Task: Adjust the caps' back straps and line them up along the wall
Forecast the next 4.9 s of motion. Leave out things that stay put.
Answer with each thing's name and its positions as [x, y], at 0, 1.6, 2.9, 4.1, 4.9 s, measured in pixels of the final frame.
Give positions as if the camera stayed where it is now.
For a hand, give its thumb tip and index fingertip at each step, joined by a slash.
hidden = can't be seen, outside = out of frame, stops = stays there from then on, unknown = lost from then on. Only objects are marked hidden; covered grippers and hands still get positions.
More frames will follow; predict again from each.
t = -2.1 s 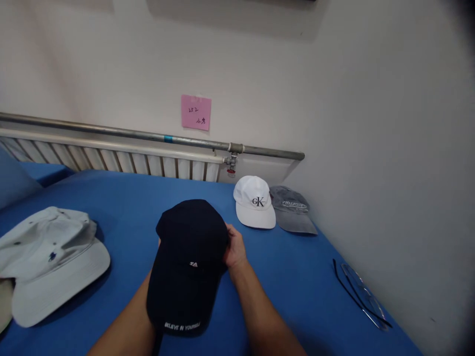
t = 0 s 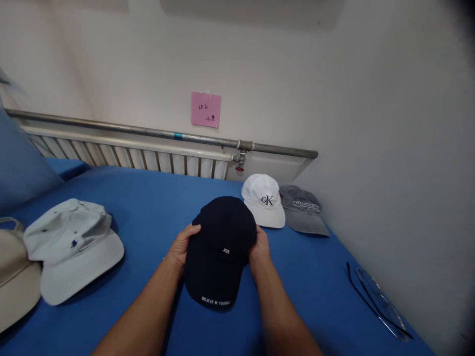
navy baseball cap: [221, 247] [220, 254] [207, 212] [224, 194] [224, 194]
left hand: [203, 227]/[206, 221] [207, 250]/[211, 239] [182, 216]/[186, 209] [203, 222]/[203, 214] [205, 225]/[204, 217]

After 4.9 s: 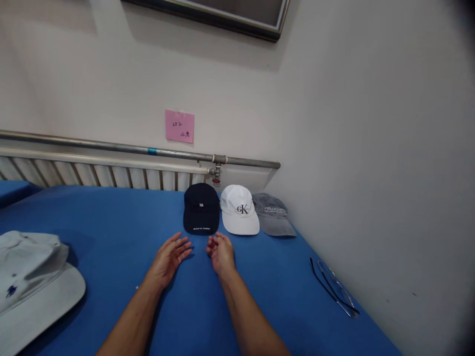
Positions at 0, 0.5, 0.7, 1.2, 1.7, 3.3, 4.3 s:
pale cap with small dark logo: [30, 287] [30, 287] [30, 287] [30, 287] [18, 278] [199, 300] [197, 319]
left hand: [182, 241]/[182, 233] [184, 243]/[184, 237] [183, 246]/[182, 240] [77, 315]/[83, 306] [24, 315]/[18, 305] [204, 309]/[207, 275] [188, 297]/[190, 297]
right hand: [212, 233]/[215, 232] [193, 262]/[191, 262] [192, 264]/[189, 266] stops

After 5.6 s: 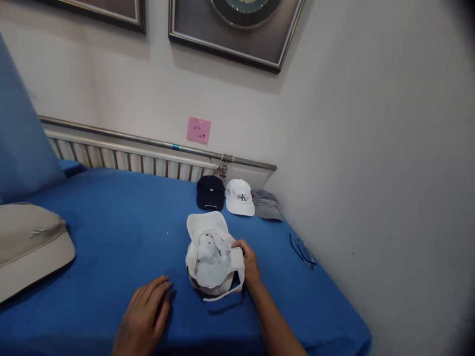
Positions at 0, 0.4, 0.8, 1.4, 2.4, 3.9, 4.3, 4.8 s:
pale cap with small dark logo: [212, 257] [212, 256] [213, 257] [212, 254] [213, 259] [172, 241] [182, 225] [181, 222]
left hand: [166, 297]/[170, 283] [165, 295]/[169, 286] [164, 294]/[169, 286] [164, 293]/[170, 285] [168, 289]/[169, 275] [156, 235]/[157, 236] [179, 212]/[176, 217] [173, 215]/[173, 216]
right hand: [234, 252]/[233, 251] [234, 252]/[233, 252] [234, 255]/[233, 253] [234, 254]/[233, 252] [235, 258]/[231, 255] [187, 224]/[187, 231] [197, 206]/[198, 211] [183, 204]/[184, 207]

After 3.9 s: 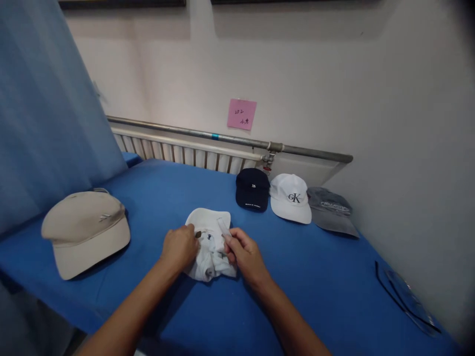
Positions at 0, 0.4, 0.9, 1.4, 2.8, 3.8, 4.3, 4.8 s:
pale cap with small dark logo: [209, 247] [220, 228] stops
left hand: [193, 236]/[194, 235] [217, 213]/[214, 217] [210, 216]/[210, 217] [205, 215]/[207, 217] [208, 216]/[208, 221] stops
right hand: [226, 234]/[226, 242] [238, 209]/[238, 214] [221, 206]/[223, 209] [218, 213]/[219, 217] [215, 219]/[215, 221] [214, 218]/[216, 221] [219, 219]/[220, 214] [217, 218]/[218, 214]

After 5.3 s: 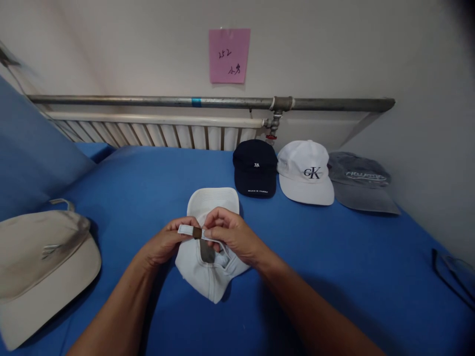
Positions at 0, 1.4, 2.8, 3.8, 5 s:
pale cap with small dark logo: [211, 246] [206, 250] [207, 253] [213, 255] [214, 256]
left hand: [198, 236]/[197, 233] [188, 240]/[182, 247] [192, 257]/[183, 258] [212, 260]/[210, 265] [207, 269]/[211, 251]
right hand: [205, 233]/[207, 226] [196, 249]/[189, 245] [228, 268]/[218, 247] [222, 263]/[216, 262] [219, 259]/[223, 263]

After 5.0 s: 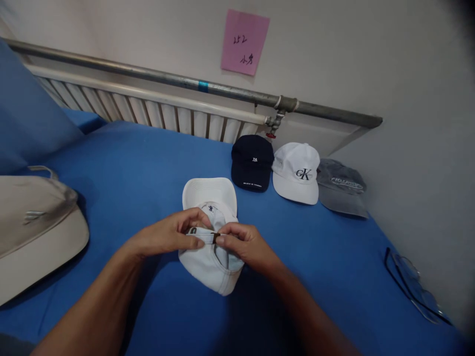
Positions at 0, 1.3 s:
left hand: [204, 245]/[209, 231] [208, 231]/[196, 230]

